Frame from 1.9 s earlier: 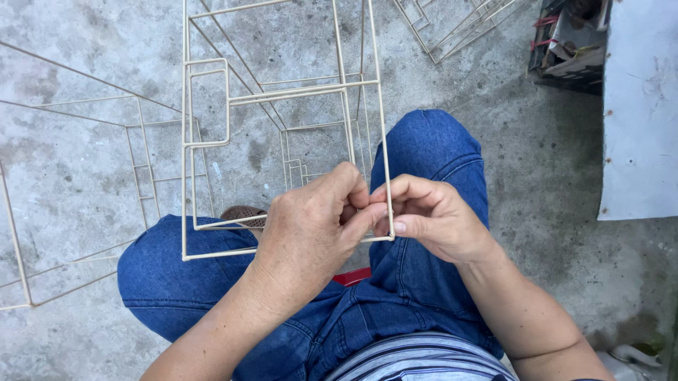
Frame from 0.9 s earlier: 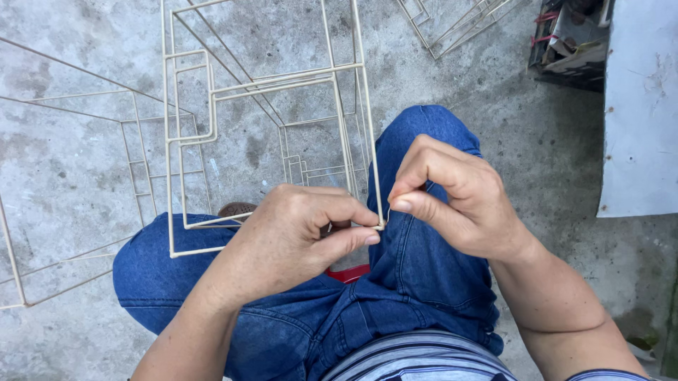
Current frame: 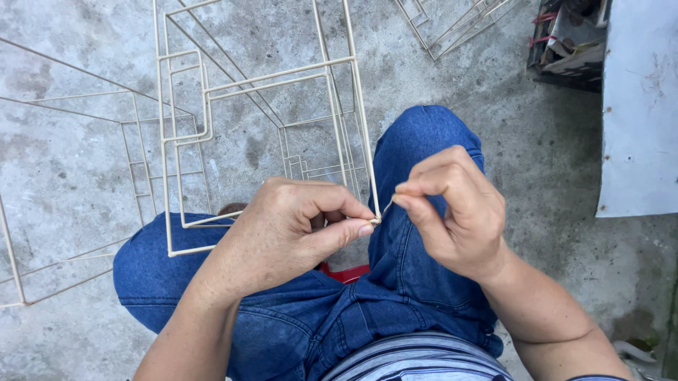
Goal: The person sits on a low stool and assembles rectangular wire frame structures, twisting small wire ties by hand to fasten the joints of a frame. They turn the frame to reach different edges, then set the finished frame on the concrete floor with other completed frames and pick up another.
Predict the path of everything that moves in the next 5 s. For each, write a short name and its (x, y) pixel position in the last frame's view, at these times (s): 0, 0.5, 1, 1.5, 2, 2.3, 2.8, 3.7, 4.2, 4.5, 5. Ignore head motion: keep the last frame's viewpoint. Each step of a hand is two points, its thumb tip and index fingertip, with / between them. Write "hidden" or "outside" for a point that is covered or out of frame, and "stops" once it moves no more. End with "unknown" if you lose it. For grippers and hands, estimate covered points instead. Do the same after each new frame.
cream rectangular wire frame: (271, 129) (269, 130) (257, 128) (274, 120) (286, 93) (320, 20) outside outside outside stops
cream rectangular wire frame: (261, 116) (255, 117) (241, 110) (254, 105) (276, 102) (161, 41) outside outside hidden hidden outside
small wire tie: (387, 207) (385, 205) (423, 172) (560, 152) stops
left hand: (364, 230)/(366, 223) (366, 227)/(369, 220) (351, 236)/(363, 223) (321, 183)/(332, 170) (184, 91)/(200, 92) (60, 74)/(92, 55) outside outside outside (301, 13)/outside outside
right hand: (397, 189)/(411, 186) (395, 190)/(406, 187) (431, 164)/(432, 162) (409, 197)/(391, 186) (418, 158)/(399, 151) (476, 89)/(460, 82) (478, 29)/(468, 23) (479, 56)/(496, 9) outside outside outside

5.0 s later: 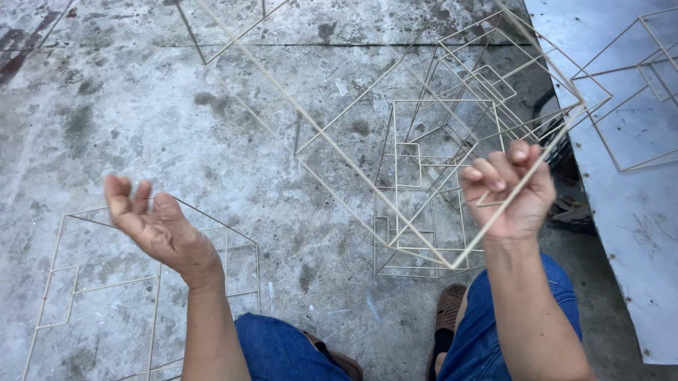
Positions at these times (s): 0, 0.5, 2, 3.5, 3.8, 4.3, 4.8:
cream rectangular wire frame: (440, 185) (440, 185) (440, 185) (311, 144) (239, 152) (229, 161) (229, 161)
cream rectangular wire frame: (392, 106) (562, 76) outside hidden hidden hidden hidden
cream rectangular wire frame: (498, 106) (498, 106) (498, 106) (497, 116) (481, 125) (410, 163) (372, 176)
cream rectangular wire frame: (509, 104) (509, 104) (509, 104) (515, 110) (499, 112) (438, 145) (463, 145)
left hand: (162, 195)/(113, 178) (272, 208)/(273, 198) (303, 234)/(301, 224) (264, 176)/(273, 169) (204, 170)/(201, 164) (374, 213)/(367, 211) (346, 208)/(358, 229)
right hand: (538, 143)/(522, 169) outside outside (558, 122)/(533, 120) (505, 143)/(488, 140) (430, 212)/(413, 207) (459, 195)/(445, 188)

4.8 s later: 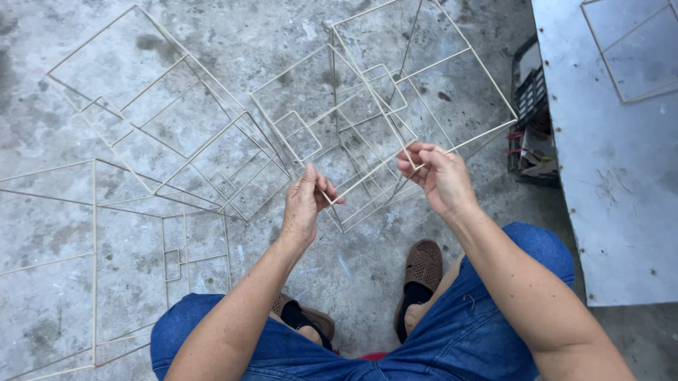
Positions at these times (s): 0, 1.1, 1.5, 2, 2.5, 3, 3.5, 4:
cream rectangular wire frame: (334, 132) (326, 172) (395, 180) (409, 178) (443, 124) (426, 50) (348, 12) (409, 17)
cream rectangular wire frame: (424, 95) (460, 86) stops
left hand: (306, 168)/(320, 190) (260, 231)/(271, 261) (369, 308)/(354, 311) (401, 338)/(414, 323) (353, 256)/(364, 247) (314, 202)/(297, 153) (255, 157)/(263, 145) (282, 158)/(289, 142)
right hand: (425, 152)/(411, 145) (517, 136)/(513, 148) (524, 139)/(474, 124) (570, 195)/(546, 149) (592, 182)/(585, 114) (567, 156)/(573, 73) (486, 114)/(487, 81) (494, 162)/(478, 130)

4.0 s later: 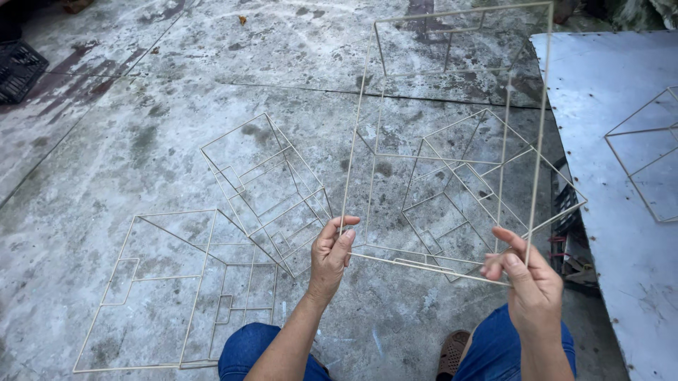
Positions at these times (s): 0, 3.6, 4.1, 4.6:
cream rectangular wire frame: (489, 190) (477, 196) (478, 185) (434, 232)
right hand: (512, 256)/(500, 230) (476, 167)/(479, 163) (543, 141)/(536, 138) (413, 250)/(410, 251)

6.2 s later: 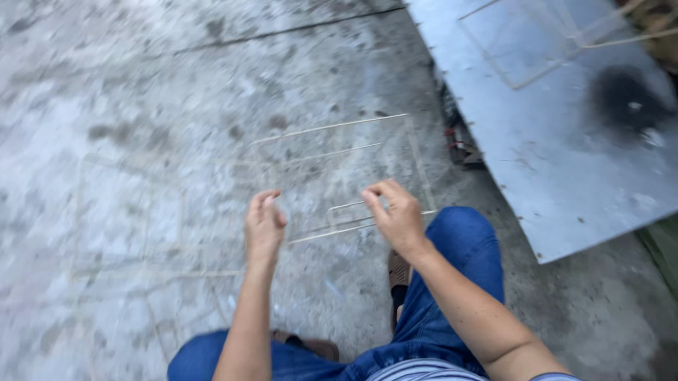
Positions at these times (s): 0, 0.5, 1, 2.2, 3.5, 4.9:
cream rectangular wire frame: (339, 180) (366, 178) (348, 166) (323, 226) (338, 204) (345, 185)
cream rectangular wire frame: (154, 323) (154, 323) (154, 323) (128, 259) (124, 242) (122, 246)
left hand: (270, 200)/(278, 195) (285, 225)/(274, 209) (70, 333)/(45, 330) (239, 246)/(210, 239) (245, 226)/(227, 216) (248, 212)/(241, 214)
right hand: (365, 193)/(366, 192) (277, 206)/(275, 200) (255, 187)/(252, 193) (215, 215)/(210, 205) (330, 260)/(319, 251) (332, 191)/(322, 191)

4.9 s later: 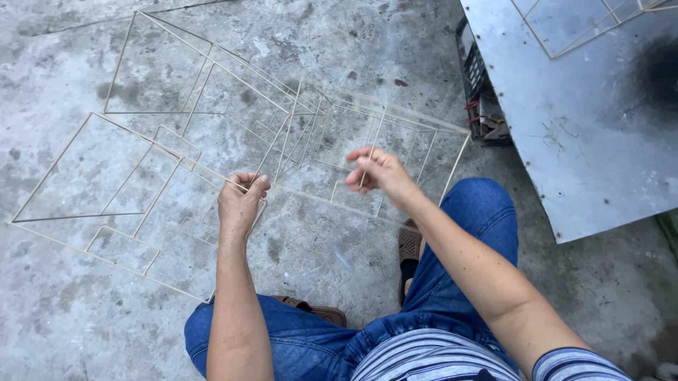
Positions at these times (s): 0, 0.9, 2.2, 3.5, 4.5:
cream rectangular wire frame: (366, 153) (343, 176) (339, 172) (361, 91) (361, 91)
cream rectangular wire frame: (138, 206) (165, 201) (165, 201) (242, 186) (349, 157)
bunch of small wire ties: (556, 132) (556, 132) (556, 132) (566, 131) (510, 150)
left hand: (268, 176)/(259, 178) (275, 180)/(265, 174) (275, 179)/(265, 178) (263, 107)/(258, 121) (483, 127)/(520, 132)
right hand: (357, 158)/(345, 158) (349, 193)/(342, 178) (578, 122)/(585, 98) (574, 114)/(574, 112) (533, 141)/(537, 137)

